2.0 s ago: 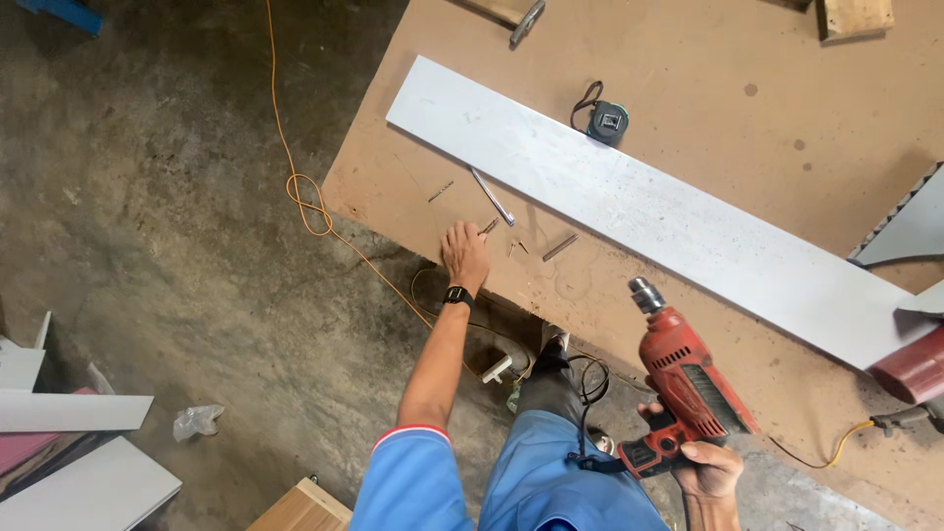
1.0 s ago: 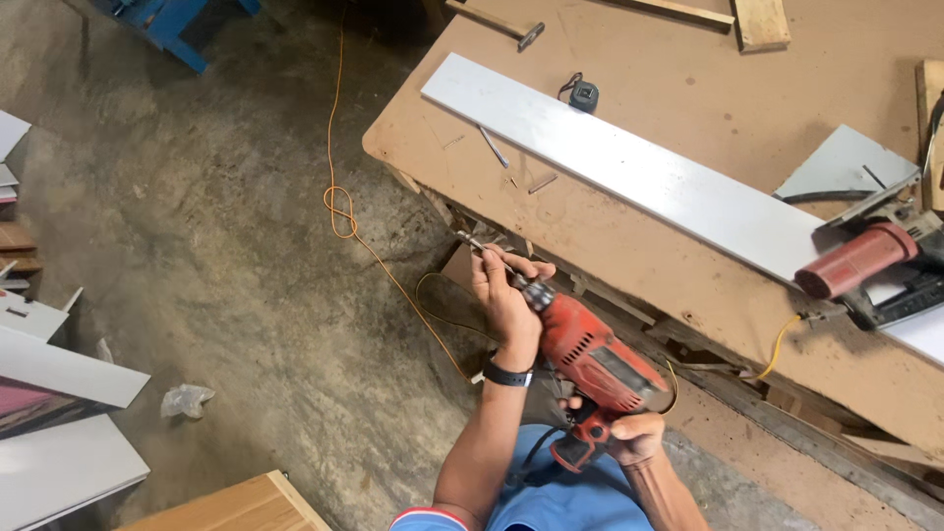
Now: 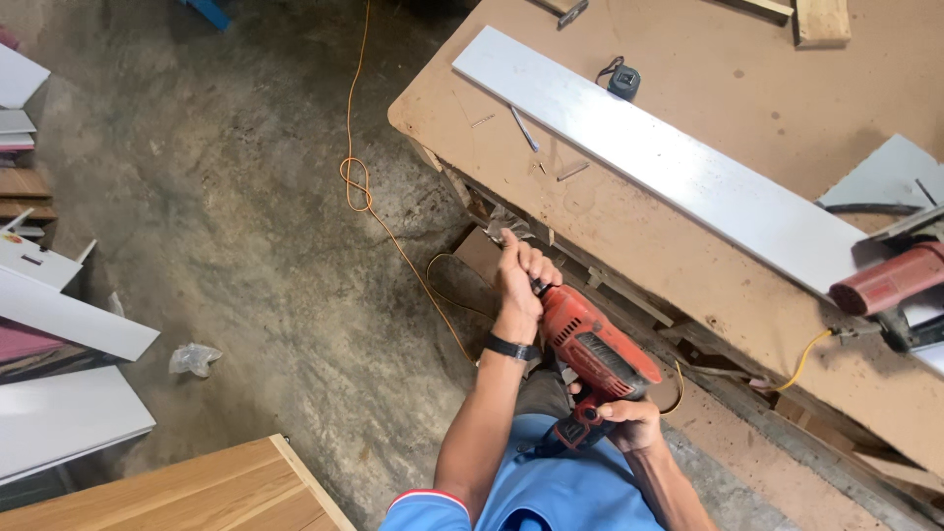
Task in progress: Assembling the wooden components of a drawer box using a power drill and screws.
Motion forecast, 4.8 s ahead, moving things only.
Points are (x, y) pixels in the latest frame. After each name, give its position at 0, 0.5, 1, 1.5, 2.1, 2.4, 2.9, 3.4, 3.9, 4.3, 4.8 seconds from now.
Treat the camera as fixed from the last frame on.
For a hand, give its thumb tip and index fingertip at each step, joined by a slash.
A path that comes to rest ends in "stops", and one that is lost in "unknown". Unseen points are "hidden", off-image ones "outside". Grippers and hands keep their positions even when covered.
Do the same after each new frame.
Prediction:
red power drill: (594, 350) (623, 286) (655, 245) (627, 268) (549, 285) (493, 223) (405, 105) (399, 87) (374, 73) (377, 68) (383, 75)
metal screwdriver bit: (491, 236) (548, 189) (597, 163) (531, 181) (448, 205) (430, 168) (370, 90) (367, 89) (354, 79) (354, 76) (361, 84)
small dark screw: (537, 161) (537, 161) hidden hidden (419, 188) (427, 163) (434, 139) (425, 134) hidden hidden hidden
left hand: (505, 230)/(524, 266) (558, 178)/(574, 209) (538, 177)/(533, 171) (480, 175)/(486, 171) (420, 186)/(430, 183) (425, 159)/(436, 158) (443, 140)/(457, 138) (432, 138)/(449, 147) (426, 139)/(432, 153) (423, 134)/(429, 146) (421, 133)/(428, 142)
right hand: (606, 410)/(583, 367) (626, 333)/(613, 301) (660, 284)/(660, 253) (636, 312)/(632, 270) (556, 332)/(557, 290) (483, 254)/(499, 236) (383, 134)/(412, 109) (386, 115)/(411, 85) (368, 94)/(385, 66) (372, 87)/(388, 60) (382, 94)/(393, 71)

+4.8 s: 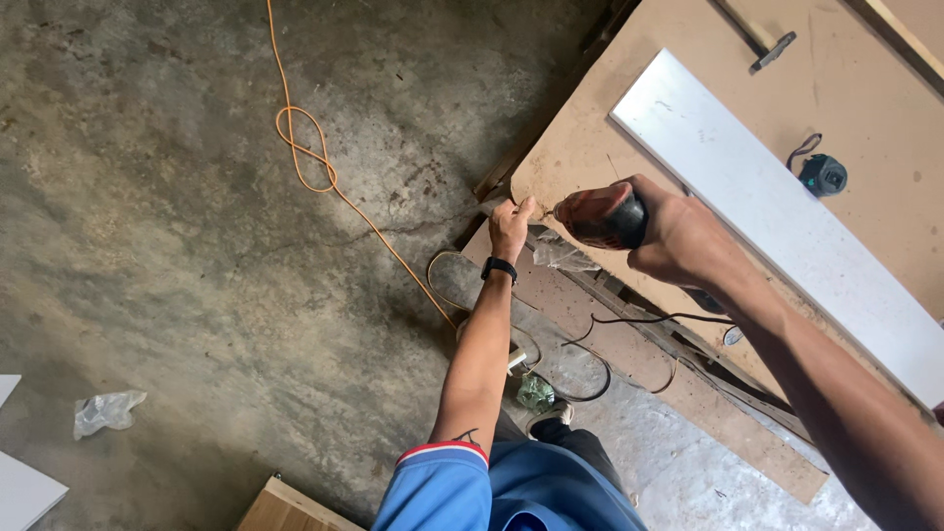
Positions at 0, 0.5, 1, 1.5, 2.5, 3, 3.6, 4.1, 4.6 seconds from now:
red power drill: (605, 217) (605, 207) (606, 208) (601, 211) (597, 197) (718, 274) (682, 363) (683, 381) (759, 476)
metal screwdriver bit: (547, 214) (547, 213) (551, 214) (554, 220) (563, 230) (515, 194) (578, 227) (687, 285) outside
left hand: (528, 198)/(523, 199) (528, 197)/(525, 200) (526, 197)/(526, 209) (526, 198)/(525, 216) (522, 215)/(514, 210) (519, 199)/(540, 214) (495, 176)/(504, 209) (684, 285)/(706, 295) outside
right hand: (624, 270)/(620, 208) (625, 264)/(618, 202) (621, 266)/(617, 204) (612, 269)/(611, 205) (598, 237)/(609, 175) (705, 326)/(717, 255) (685, 407)/(681, 369) (697, 440)/(673, 388) outside/(737, 482)

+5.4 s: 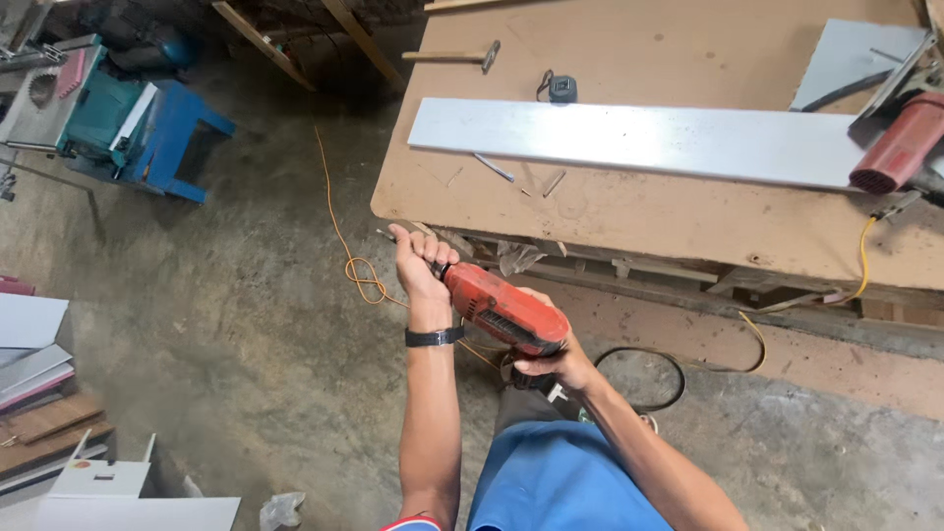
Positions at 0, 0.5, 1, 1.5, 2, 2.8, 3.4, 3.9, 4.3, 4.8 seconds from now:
red power drill: (504, 313) (622, 289) (627, 312) (643, 342) (643, 359) (626, 330) (593, 253) (527, 214) stops
metal screwdriver bit: (386, 235) (566, 195) (575, 222) (547, 264) (558, 282) (558, 260) (534, 227) hidden hidden hidden
small dark screw: (525, 193) (526, 197) (530, 223) (535, 253) (555, 275) (566, 258) (582, 244) hidden hidden hidden
left hand: (388, 226)/(419, 255) (518, 194)/(523, 182) (514, 197)/(511, 182) (530, 250)/(531, 252) (546, 263)/(554, 270) (555, 241)/(557, 253) (573, 237)/(584, 237) (497, 209)/(527, 208) (521, 195)/(550, 209) (526, 203)/(542, 207)
right hand: (514, 372)/(518, 291) (617, 332)/(623, 299) (620, 349)/(630, 320) (644, 387)/(645, 356) (636, 398)/(649, 368) (612, 359)/(641, 337) (578, 290)/(612, 253) (547, 247)/(537, 204) (550, 232)/(535, 196) (542, 226)/(530, 193)

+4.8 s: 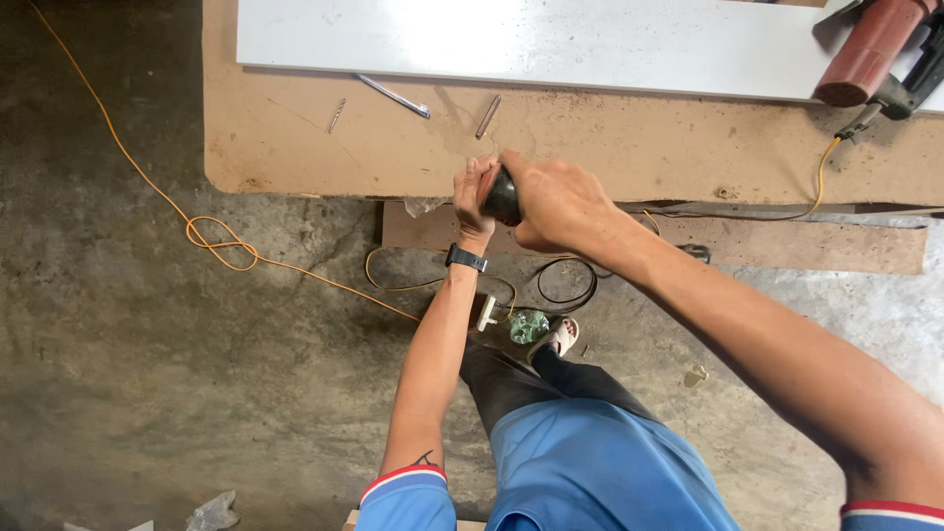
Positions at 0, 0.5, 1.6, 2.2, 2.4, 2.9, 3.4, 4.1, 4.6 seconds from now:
red power drill: (500, 195) (499, 186) (572, 193) (788, 308) (859, 286) outside outside outside outside
metal screwdriver bit: hidden hidden hidden (673, 217) (737, 179) (864, 136) outside outside outside
left hand: (475, 163)/(497, 167) (455, 161)/(490, 171) (518, 157)/(516, 155) (792, 242)/(732, 257) (894, 219)/(824, 228) outside outside outside outside
right hand: (539, 225)/(504, 168) (536, 203)/(513, 169) (597, 254)/(599, 185) (781, 330)/(785, 311) (840, 296)/(839, 295) (925, 258)/(899, 246) outside outside outside

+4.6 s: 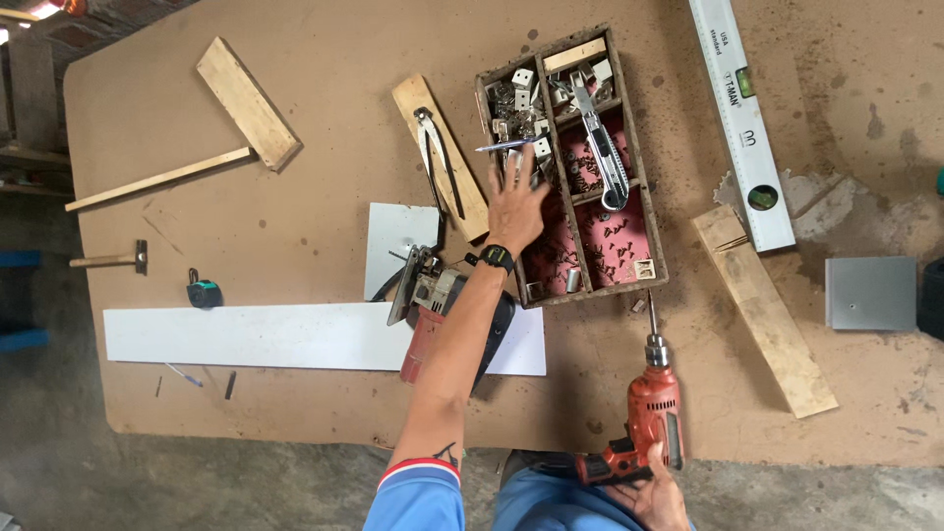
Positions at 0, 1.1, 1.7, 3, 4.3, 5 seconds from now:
red power drill: (653, 416) (673, 402) outside outside (331, 476) (345, 457)
metal screwdriver bit: (652, 311) (674, 293) (501, 427) (342, 503) hidden hidden
left hand: (531, 208)/(550, 193) (459, 283)/(459, 281) (453, 427)/(461, 422) (406, 413)/(416, 395) (333, 441)/(356, 426) (363, 422)/(350, 408)
right hand: (659, 444)/(624, 453) (653, 442)/(643, 412) outside outside outside/(317, 490) outside/(315, 490)

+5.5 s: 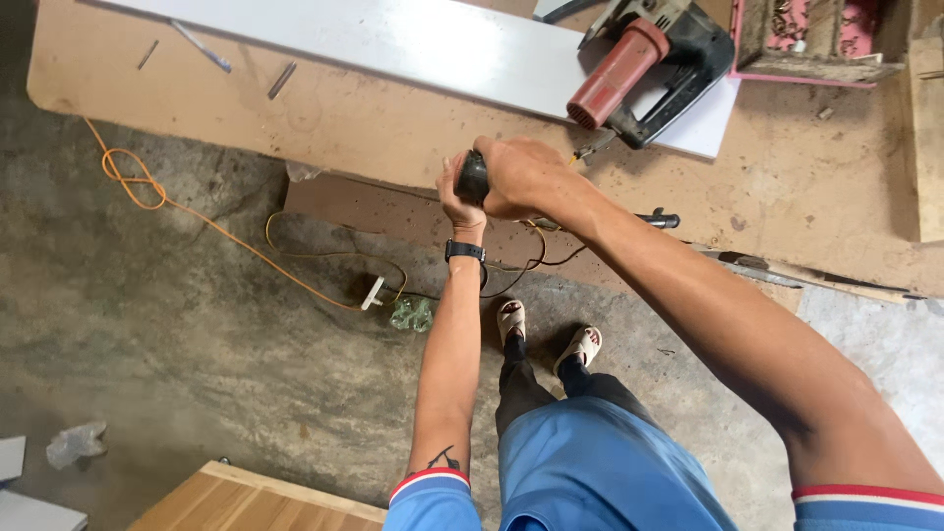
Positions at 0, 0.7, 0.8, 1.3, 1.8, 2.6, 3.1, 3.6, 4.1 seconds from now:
red power drill: (472, 177) (456, 156) (460, 157) (483, 162) (705, 230) (830, 233) (855, 176) (840, 178) (835, 188)
metal screwdriver bit: hidden hidden hidden hidden hidden (768, 146) (748, 124) (737, 128) (732, 136)
left hand: (444, 162)/(467, 154) (441, 168)/(448, 153) (437, 180)/(435, 178) (443, 175)/(439, 185) (445, 185)/(444, 190) (463, 189)/(454, 205) (472, 193)/(466, 208) (720, 36)/(723, 19) (754, 8)/outside
right hand: (499, 205)/(483, 168) (485, 188)/(485, 171) (483, 187)/(483, 159) (505, 190)/(489, 131) (695, 273)/(717, 230) (825, 261)/(826, 243) (857, 198)/(880, 190) (856, 201)/(873, 190) (851, 209)/(871, 193)

